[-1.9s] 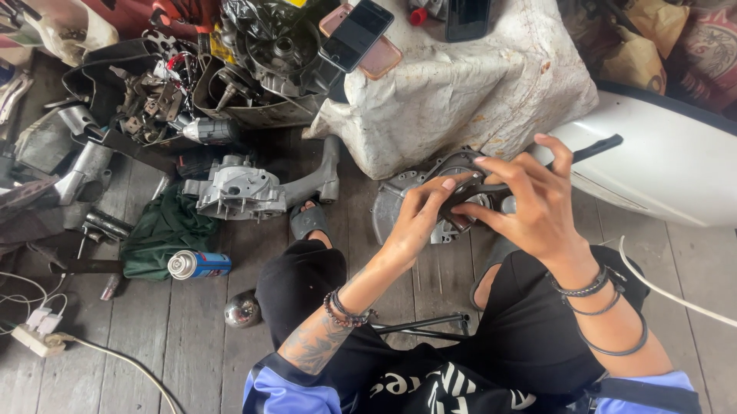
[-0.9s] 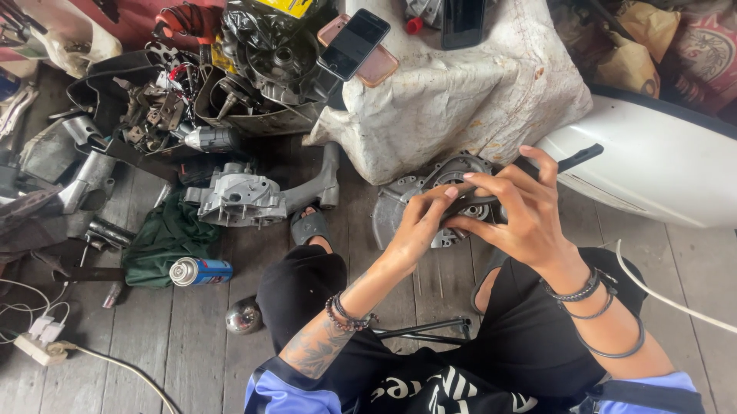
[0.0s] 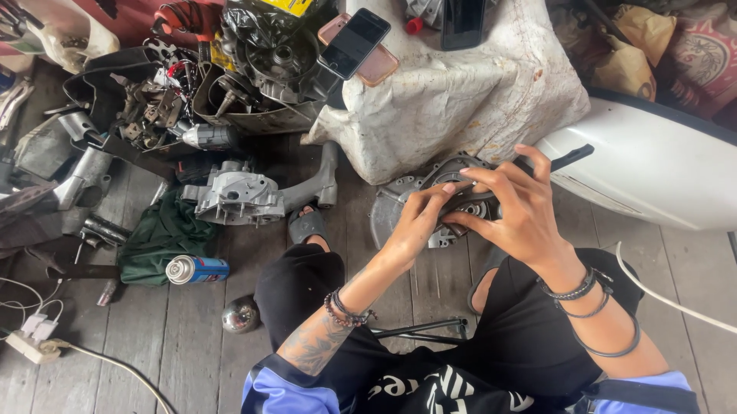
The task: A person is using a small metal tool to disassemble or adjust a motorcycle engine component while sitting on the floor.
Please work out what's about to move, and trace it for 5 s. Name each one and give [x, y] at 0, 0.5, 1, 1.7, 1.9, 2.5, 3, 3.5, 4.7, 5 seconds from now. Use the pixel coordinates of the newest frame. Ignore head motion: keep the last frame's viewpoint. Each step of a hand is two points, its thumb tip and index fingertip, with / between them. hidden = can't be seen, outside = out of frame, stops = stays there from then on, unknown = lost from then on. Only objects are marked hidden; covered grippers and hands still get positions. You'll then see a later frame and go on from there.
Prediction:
round perforated metal plate with hub: [456, 212] [459, 210] [458, 212] [456, 213] [455, 213] [454, 213] [457, 212] [457, 210] [455, 196] [484, 189]
long black strip tool: [522, 179] [528, 176] [529, 178] [527, 179] [520, 182] [514, 183] [532, 177] [522, 180] [510, 181] [547, 173]
left hand: [455, 177]/[476, 181] [451, 181]/[472, 184] [451, 184]/[474, 186] [452, 185]/[475, 192] [453, 179]/[473, 186] [451, 179]/[470, 195] [451, 177]/[476, 191] [448, 178]/[470, 186] [441, 174]/[450, 182] [465, 203]/[465, 203]
right hand: [448, 211]/[465, 172] [451, 210]/[470, 169] [452, 209]/[472, 171] [450, 210]/[469, 172] [442, 217]/[460, 178] [438, 219]/[453, 182] [451, 208]/[471, 170] [442, 213]/[458, 178] [486, 188]/[485, 195] [522, 168]/[515, 190]

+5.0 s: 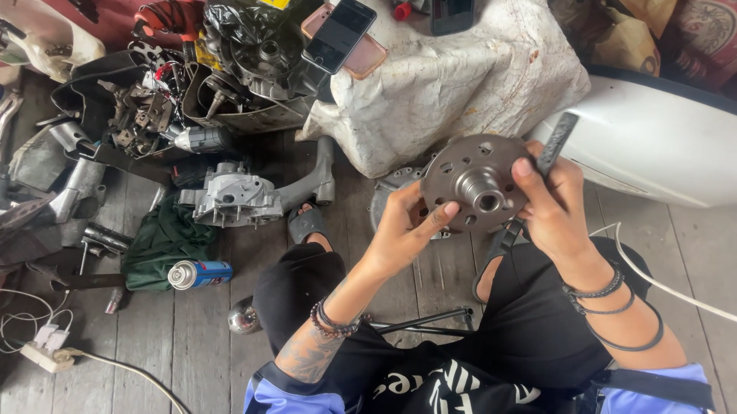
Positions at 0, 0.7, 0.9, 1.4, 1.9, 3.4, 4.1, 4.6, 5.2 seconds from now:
round perforated metal plate with hub: [478, 185] [455, 192] [456, 182] [437, 181] [454, 194] [461, 201] stops
long black strip tool: [544, 164] [526, 201] [522, 191] [508, 167] [541, 160] [527, 168] stops
left hand: [459, 201]/[459, 200] [408, 171]/[421, 189] [436, 193]/[442, 168] [422, 173]/[415, 210] [486, 217]/[451, 207] [481, 229]/[466, 180] [482, 228]/[463, 183] [483, 230]/[465, 186] [485, 235]/[464, 193]
right hand: [518, 160]/[511, 183] [467, 185]/[475, 199] [477, 182]/[480, 194] [525, 180]/[511, 145] [480, 176]/[515, 157] [457, 198]/[495, 172] [454, 200]/[491, 175] [460, 200]/[499, 174] [461, 199]/[503, 167]

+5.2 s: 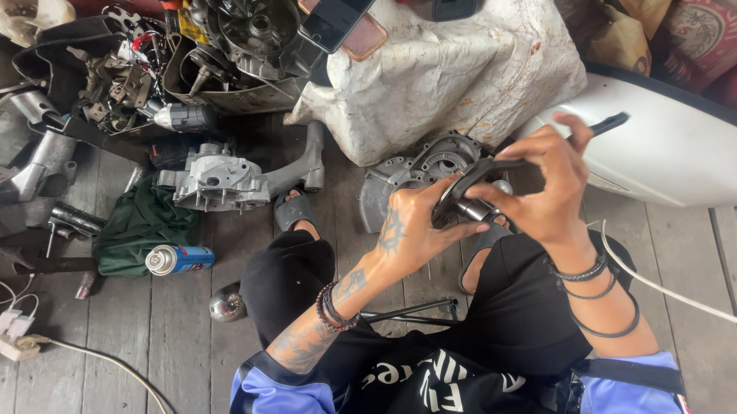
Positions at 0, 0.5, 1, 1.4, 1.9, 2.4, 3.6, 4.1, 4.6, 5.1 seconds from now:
long black strip tool: [536, 156] [535, 163] [538, 157] [546, 154] [546, 155] [555, 153] [565, 154] [549, 158] [503, 170] [497, 156]
left hand: [487, 226]/[467, 183] [489, 226]/[468, 182] [490, 228]/[471, 187] [484, 232]/[470, 180] [479, 226]/[470, 177] [472, 223]/[464, 179] [472, 225]/[464, 177] [489, 229]/[471, 182] [483, 208]/[458, 186] [492, 206]/[482, 177]
right hand: [466, 188]/[509, 157] [458, 198]/[499, 165] [464, 193]/[505, 164] [477, 190]/[520, 155] [471, 193]/[509, 157] [467, 189]/[508, 158] [473, 186]/[521, 154] [468, 188]/[506, 156] [468, 166]/[482, 154] [479, 156]/[487, 137]

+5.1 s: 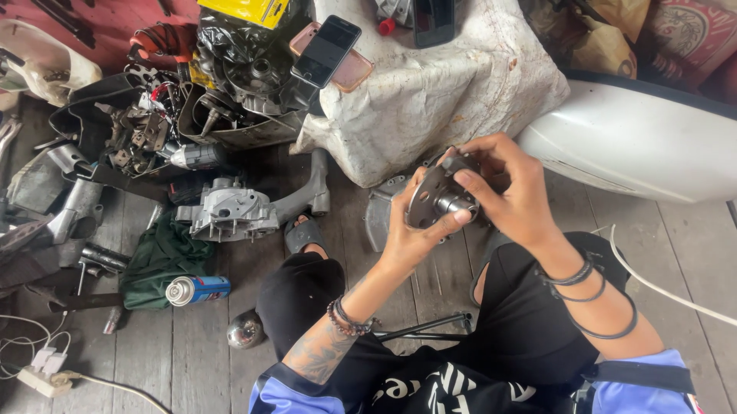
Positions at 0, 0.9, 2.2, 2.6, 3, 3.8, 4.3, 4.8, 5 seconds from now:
long black strip tool: [474, 169] [503, 157] stops
left hand: [470, 217]/[459, 190] [420, 171]/[459, 159] [429, 177]/[460, 169] stops
right hand: [457, 171]/[464, 153] [462, 179]/[467, 156] [436, 205]/[454, 173] [430, 210]/[454, 180] [431, 209]/[457, 176] [432, 199]/[463, 170] stops

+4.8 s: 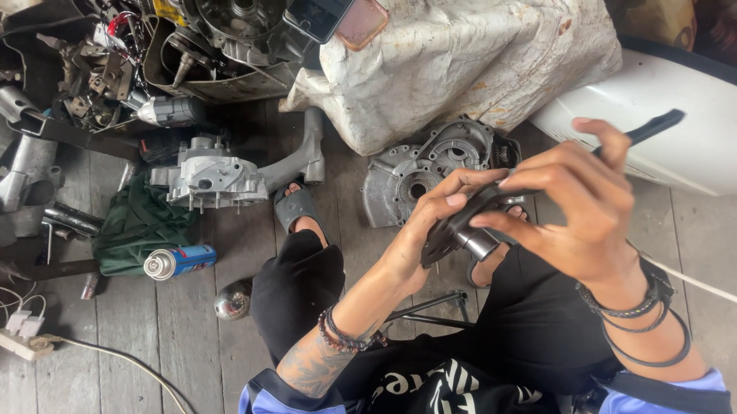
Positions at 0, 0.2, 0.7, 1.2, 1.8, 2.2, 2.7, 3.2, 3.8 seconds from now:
right hand: [467, 217]/[508, 185] [465, 220]/[503, 187] [474, 215]/[513, 183] [469, 223]/[500, 189] [458, 233]/[493, 196] [459, 232]/[492, 197] [470, 222]/[509, 188] [470, 216]/[513, 181] [469, 215]/[509, 183]

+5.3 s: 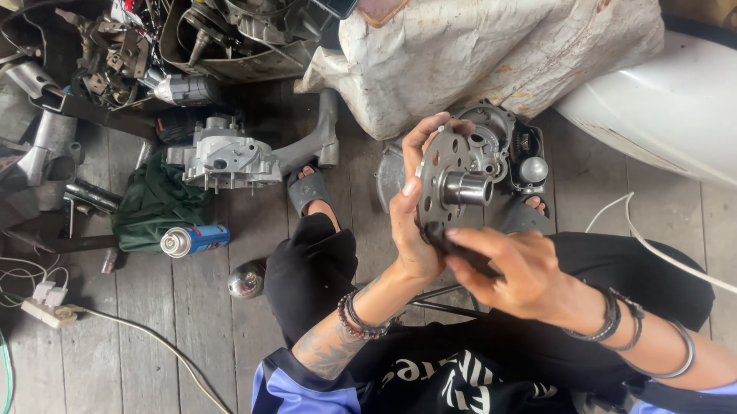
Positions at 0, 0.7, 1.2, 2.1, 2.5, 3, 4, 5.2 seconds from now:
left hand: [411, 184]/[445, 124] [409, 183]/[441, 122] [408, 181]/[443, 123] [424, 174]/[457, 118] [427, 169]/[458, 117] [431, 169]/[457, 120] [412, 167]/[451, 114] [407, 168]/[446, 119]
right hand: [450, 258]/[460, 233] [455, 238]/[465, 220] [456, 235]/[463, 218] [459, 231]/[452, 210] [461, 252]/[460, 230] [456, 253]/[455, 231] [452, 241]/[445, 219] [453, 239]/[446, 217]

